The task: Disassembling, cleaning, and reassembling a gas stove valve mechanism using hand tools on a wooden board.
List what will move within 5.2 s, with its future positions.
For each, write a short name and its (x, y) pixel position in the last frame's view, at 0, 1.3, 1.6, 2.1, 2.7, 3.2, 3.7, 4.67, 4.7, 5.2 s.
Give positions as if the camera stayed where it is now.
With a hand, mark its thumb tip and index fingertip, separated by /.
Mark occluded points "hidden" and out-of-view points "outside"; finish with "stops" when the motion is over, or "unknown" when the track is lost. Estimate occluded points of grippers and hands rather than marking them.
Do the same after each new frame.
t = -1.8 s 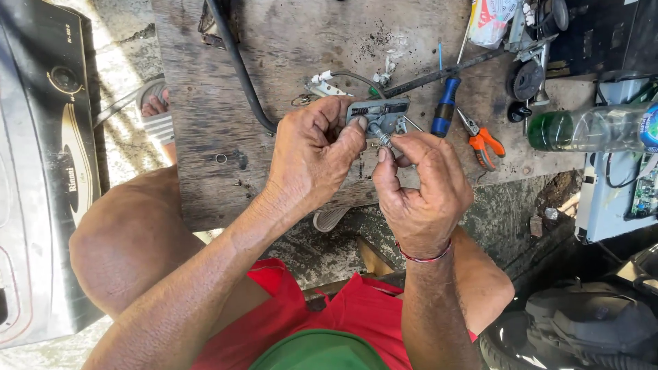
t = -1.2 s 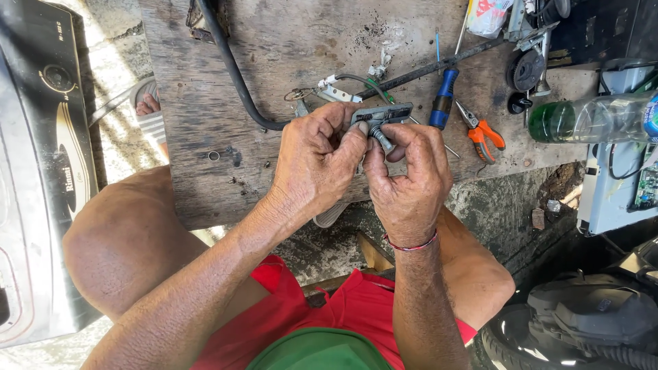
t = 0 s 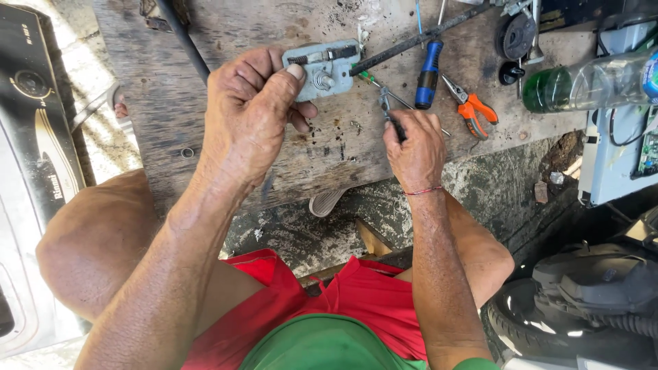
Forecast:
grey metal valve cover plate: (322, 69) (314, 58) (309, 53) (325, 71) (321, 69) (301, 31) (281, 19) (291, 35) stops
valve shaft with spring: (324, 81) (317, 71) (313, 66) (329, 83) (326, 83) (309, 43) (289, 27) (298, 45) stops
small metal bracket with holes: (387, 107) (299, 178) (295, 174) (303, 183) (305, 189) (281, 176) (246, 175) (258, 176) (259, 177) (305, 183)
left hand: (298, 68)/(290, 99) (289, 69)/(304, 84) (285, 64)/(300, 73) (303, 76)/(318, 83) (301, 77)/(311, 54) (239, 67)/(237, 45) (177, 50)/(187, 26) (195, 51)/(209, 27) (196, 51)/(211, 28) (245, 77)/(275, 59)
right hand: (390, 123)/(390, 113) (366, 171)/(359, 162) (406, 123)/(402, 116) (376, 78)/(369, 56) (340, 83)/(348, 72) (322, 43)/(326, 27) (299, 24)/(306, 9) (314, 36)/(323, 11) (318, 34)/(326, 9) (320, 200)/(322, 186)

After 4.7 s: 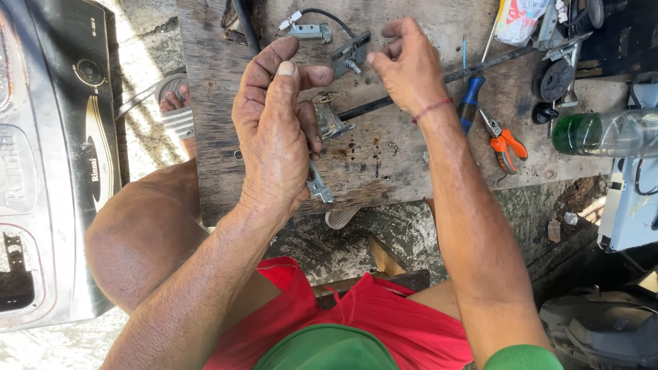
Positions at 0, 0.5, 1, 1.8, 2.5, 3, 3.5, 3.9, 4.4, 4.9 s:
small metal bracket with holes: (317, 185) (357, 195) (411, 196) (428, 189) (436, 193) (450, 201) (443, 200) (451, 218) (453, 205) (444, 199)
crumpled dirty tissue wad: (440, 159) (440, 159) (440, 159) (453, 187) (439, 203) (465, 199) (473, 206) (478, 212) (486, 219) hidden
left hand: (286, 66)/(296, 46) (323, 93)/(348, 80) (406, 191)/(422, 170) (414, 191)/(424, 172) (439, 201)/(439, 181) (440, 201)/(449, 182) (436, 200)/(452, 182) (439, 220)/(458, 207) (434, 209)/(449, 188) (436, 203)/(446, 189)
right hand: (372, 57)/(382, 36) (368, 214)/(368, 200) (419, 210)/(421, 203) (457, 196)/(467, 185) (435, 207)/(443, 197) (476, 198)/(470, 196) (443, 211)/(443, 207) (450, 215)/(443, 212) (505, 229)/(513, 210) (455, 214)/(446, 202)

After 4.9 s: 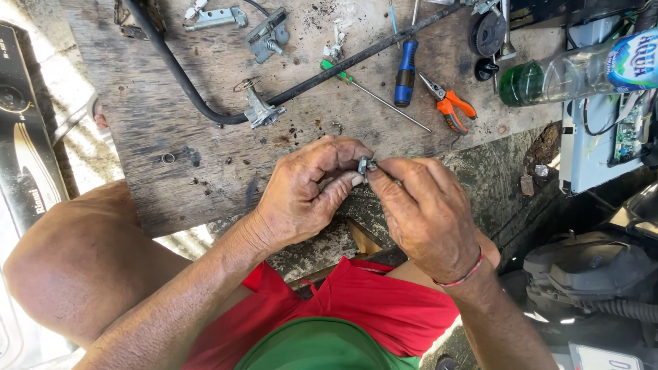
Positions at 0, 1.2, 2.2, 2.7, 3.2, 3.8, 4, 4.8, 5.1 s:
small metal bracket with holes: (365, 168) (368, 167) (348, 168) (339, 157) (343, 167) (350, 179) stops
crumpled dirty tissue wad: hidden (407, 124) (395, 137) stops
plastic bottle of green liquid: (589, 72) (589, 72) (589, 72) (568, 78) (480, 183) (487, 222) stops
left hand: (357, 172)/(366, 157) (358, 167)/(367, 145) (343, 166)/(350, 150) (336, 153)/(342, 143) (328, 174)/(351, 148) (341, 181)/(351, 169) (347, 180)/(348, 175) (347, 173)/(346, 180) (344, 177)/(358, 169)
right hand: (382, 181)/(371, 171) (411, 133)/(414, 128) (446, 131)/(459, 109) (578, 60)/(611, 70) (480, 215)/(500, 168) (471, 248)/(464, 183) (474, 243)/(465, 182) (467, 244)/(469, 185) (469, 242)/(473, 183)

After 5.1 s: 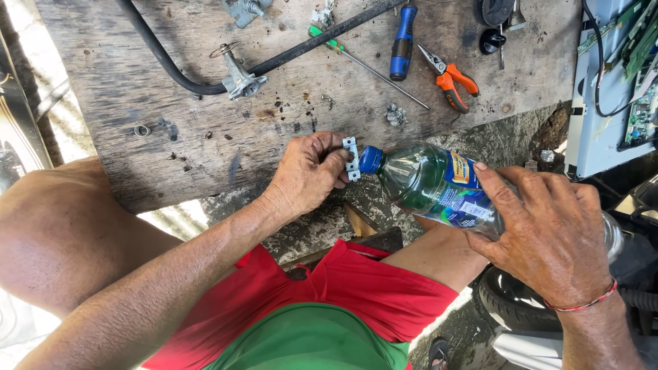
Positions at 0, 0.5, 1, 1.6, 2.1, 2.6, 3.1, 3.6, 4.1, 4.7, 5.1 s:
small metal bracket with holes: (351, 158) (353, 161) (346, 153) (335, 140) (328, 131) (343, 127) (359, 143) (369, 161) (374, 157) (383, 171) (368, 155)
crumpled dirty tissue wad: (394, 114) (394, 114) (394, 114) (394, 114) (394, 114) (407, 125) (355, 144) (363, 161) (372, 158) (389, 164) (400, 168)
plastic bottle of green liquid: (485, 200) (492, 195) (473, 184) (639, 71) (618, 58) stops
left hand: (340, 157)/(355, 149) (339, 158)/(357, 156) (349, 150)/(352, 148) (334, 134)/(335, 138) (323, 129)/(333, 127) (332, 127)/(345, 113) (351, 144)/(357, 121) (353, 175)/(373, 142) (368, 178)/(369, 146) (364, 177)/(381, 167) (361, 168)/(373, 139)
right hand: (470, 228)/(478, 164) (475, 224)/(473, 167) (455, 224)/(483, 162) (596, 71)/outside (571, 89)/(623, 100) (411, 129)/(403, 114) (370, 146)/(361, 136) (392, 174)/(369, 162) (383, 162)/(379, 159) (378, 173)/(376, 161) (419, 168)/(412, 161)

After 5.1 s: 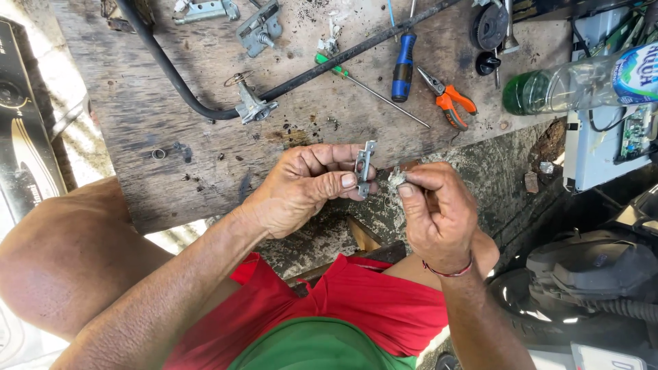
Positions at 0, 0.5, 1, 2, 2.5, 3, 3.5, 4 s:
small metal bracket with holes: (365, 169) (368, 168) (359, 156) (364, 169) (360, 169) (362, 166) (363, 166) (361, 161)
crumpled dirty tissue wad: (396, 180) (366, 171) (391, 169) (375, 170) (384, 167) (383, 159) (369, 152) (376, 163)
left hand: (359, 181)/(369, 153) (363, 187)/(369, 159) (364, 171)/(358, 145) (355, 181)/(356, 150) (357, 184)/(350, 153) (353, 177)/(346, 148) (355, 181)/(347, 149) (354, 175)/(351, 154)
right hand: (413, 180)/(407, 174) (377, 175)/(371, 179) (402, 170)/(400, 163) (388, 170)/(381, 165) (391, 172)/(384, 171) (395, 161)/(389, 161) (384, 161)/(381, 158) (382, 172)/(381, 168)

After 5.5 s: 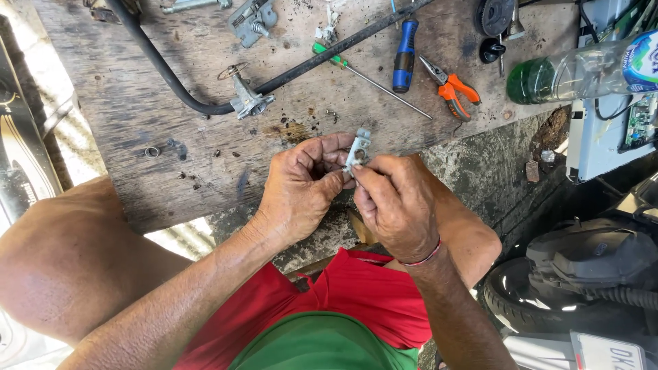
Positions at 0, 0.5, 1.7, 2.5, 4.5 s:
small metal bracket with holes: (358, 151) (346, 147) (360, 152) (352, 151) (377, 121)
crumpled dirty tissue wad: (358, 160) hidden (366, 147) (355, 106) (355, 106)
left hand: (352, 169)/(354, 139) (349, 153)/(348, 140) (354, 164)/(354, 154) (344, 166)/(349, 155) (348, 276)/(332, 275)
right hand: (362, 175)/(357, 169) (346, 178)/(343, 178) (381, 146)/(371, 143) (351, 170)/(354, 148) (369, 242)/(314, 214)

